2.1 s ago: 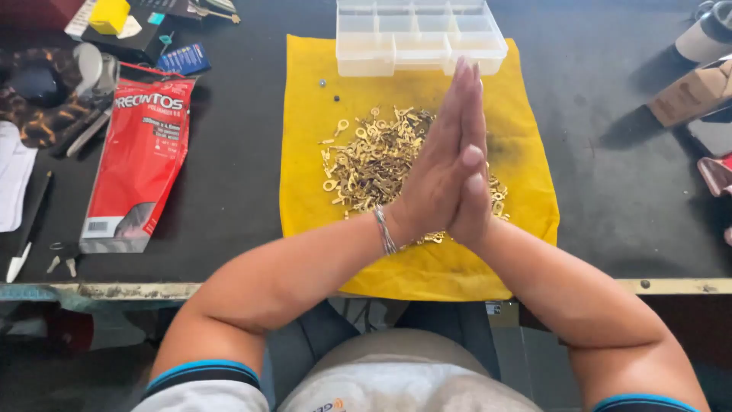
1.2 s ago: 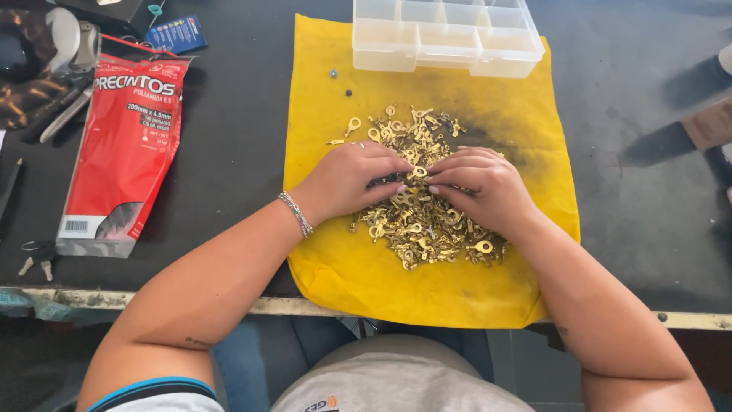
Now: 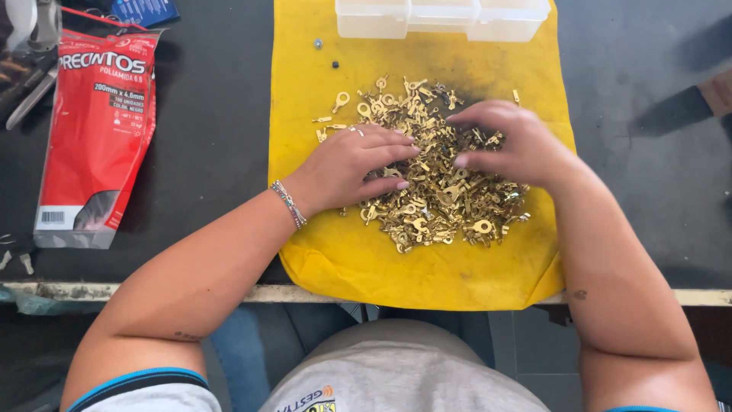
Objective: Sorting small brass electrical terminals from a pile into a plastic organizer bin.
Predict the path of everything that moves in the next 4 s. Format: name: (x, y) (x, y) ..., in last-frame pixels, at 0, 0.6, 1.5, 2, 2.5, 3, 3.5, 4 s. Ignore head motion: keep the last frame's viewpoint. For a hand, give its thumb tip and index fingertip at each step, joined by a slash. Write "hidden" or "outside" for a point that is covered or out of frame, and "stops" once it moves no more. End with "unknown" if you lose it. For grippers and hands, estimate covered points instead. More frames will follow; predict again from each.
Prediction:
brass ring terminal: hidden hidden hidden hidden hidden (415, 157) (302, 73) (291, 83)
left hand: (405, 185)/(417, 155) (402, 169)/(407, 160) (405, 182)/(408, 165) (406, 182)/(407, 166) (415, 173)/(418, 148) (414, 158)/(417, 158) (297, 71)/(291, 73) (315, 74)/(312, 75)
right hand: (456, 165)/(448, 121) (464, 169)/(457, 152) (467, 206)/(451, 187) (477, 182)/(466, 174) (458, 135)/(459, 122) (417, 165)/(414, 153) (456, 135)/(456, 119) (449, 144)/(450, 129)

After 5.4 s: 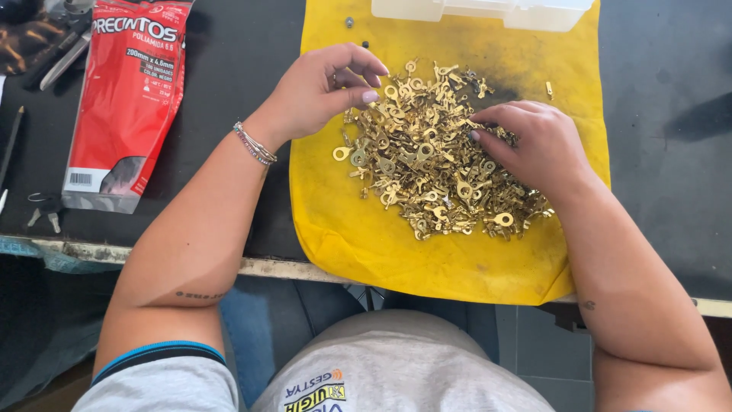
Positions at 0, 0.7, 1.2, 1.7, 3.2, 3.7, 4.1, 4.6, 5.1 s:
brass ring terminal: (342, 152) (342, 152) (342, 152) (343, 150) (354, 63) (342, 58) stops
left hand: (375, 95)/(383, 76) (319, 42)/(320, 20) (337, 72)/(343, 56) (339, 158)/(345, 142) (346, 66)/(350, 48) (403, 112)/(401, 104) (387, 110)/(392, 103) (372, 79)/(383, 58) (327, 60)/(332, 42)

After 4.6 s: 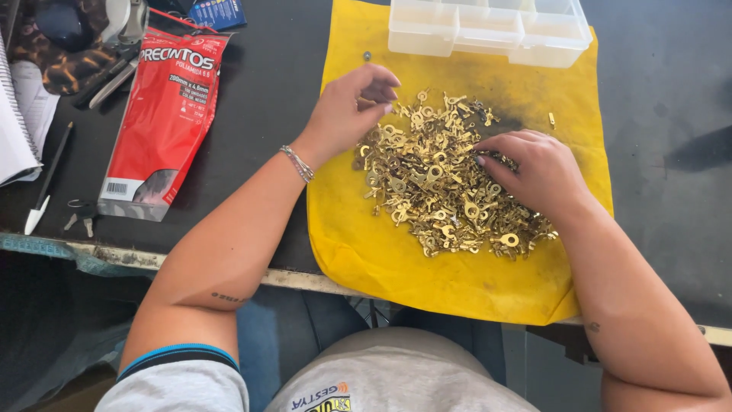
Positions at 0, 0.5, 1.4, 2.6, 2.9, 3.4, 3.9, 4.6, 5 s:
left hand: (386, 107)/(397, 88) (345, 89)/(351, 73) (358, 166)/(372, 151) (388, 183)/(393, 168) (392, 176)/(394, 180) (350, 95)/(348, 78) (356, 92)/(369, 87) (363, 175)/(383, 161) (359, 187)/(381, 167)
right hand: (482, 160)/(479, 151) (482, 161)/(480, 149) (481, 158)/(482, 149) (454, 185)/(452, 173) (440, 197)/(431, 164) (440, 198)/(435, 173) (442, 198)/(437, 171) (450, 190)/(448, 162) (442, 193)/(438, 169)

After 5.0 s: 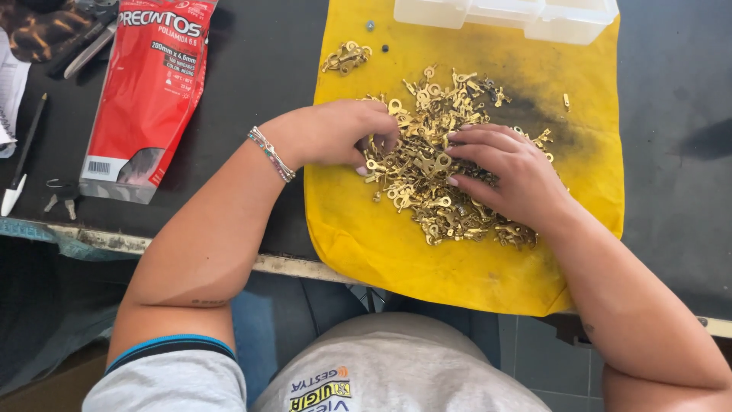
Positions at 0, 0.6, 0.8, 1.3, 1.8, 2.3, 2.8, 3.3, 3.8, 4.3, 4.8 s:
brass ring terminal: hidden (406, 152) (437, 163) (459, 143) (467, 151) (466, 150) (466, 150) (348, 55) (348, 58) hidden hidden
brass ring terminal: hidden hidden hidden hidden (353, 135) (353, 135) (353, 135) (353, 135) (354, 135) (346, 39) hidden
left hand: (362, 170)/(385, 148) (405, 150)/(416, 133) (434, 154)/(445, 130) (450, 143)/(452, 118) (461, 165)/(463, 140) (461, 161)/(460, 135) (458, 157)/(461, 142) (339, 48)/(343, 50) (360, 160)/(344, 129) (341, 57)/(333, 52) (384, 96)/(389, 93)
right hand: (449, 177)/(446, 152) (443, 174)/(444, 172) (457, 170)/(458, 165) (464, 159)/(470, 134) (468, 155)/(468, 137) (483, 150)/(471, 139) (483, 152)/(470, 140) (486, 143)/(473, 137) (484, 145)/(470, 139) (481, 148)/(467, 141) (478, 150)/(468, 138)

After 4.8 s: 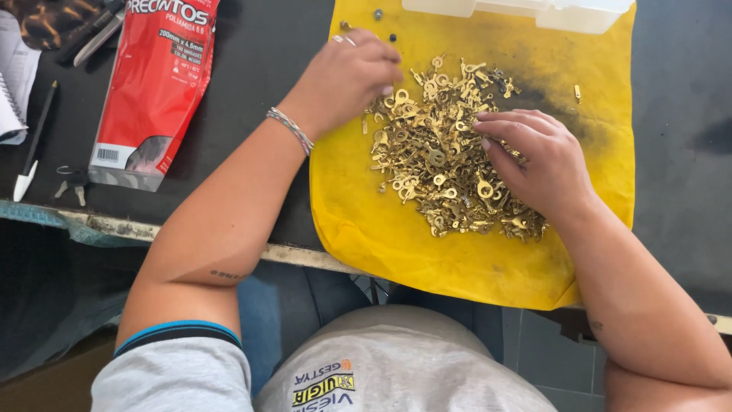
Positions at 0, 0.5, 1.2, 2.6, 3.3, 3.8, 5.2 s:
left hand: (391, 86)/(396, 83) (367, 81)/(392, 85) (351, 35)/(358, 26) (376, 49)/(373, 44) (385, 59)/(384, 54) (359, 33)/(361, 28) (402, 119)/(401, 97)

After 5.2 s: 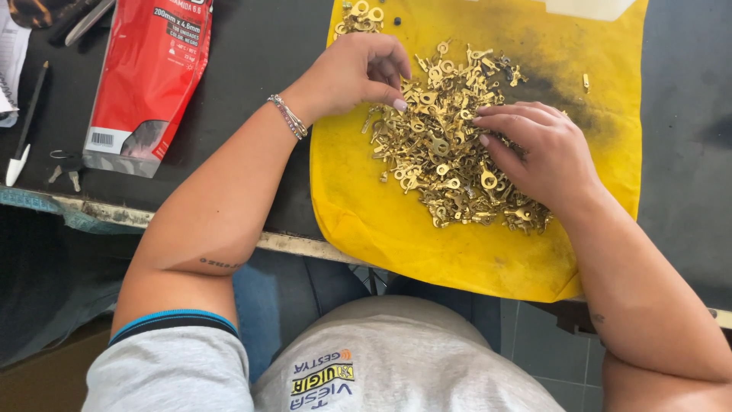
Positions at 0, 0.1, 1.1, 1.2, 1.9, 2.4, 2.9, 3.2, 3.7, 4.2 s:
large brass ring terminal: (488, 180) (488, 180) (488, 180) (488, 180) (488, 180) (488, 180) (493, 148) (533, 111) (529, 83) (464, 120)
left hand: (406, 106)/(405, 83) (397, 116)/(407, 89) (345, 14)/(346, 10) (345, 13)/(337, 21) (425, 143)/(428, 129) (423, 141)/(428, 131) (426, 133)/(439, 134) (440, 152)/(439, 142) (455, 119)/(473, 92) (467, 128)/(471, 115)
right hand: (483, 138)/(475, 126) (483, 138)/(477, 127) (485, 141)/(477, 128) (483, 140)/(477, 128) (492, 151)/(486, 146) (494, 197)/(480, 172) (489, 170)/(491, 132) (532, 110)/(542, 106) (538, 86)/(542, 78) (475, 139)/(470, 123)

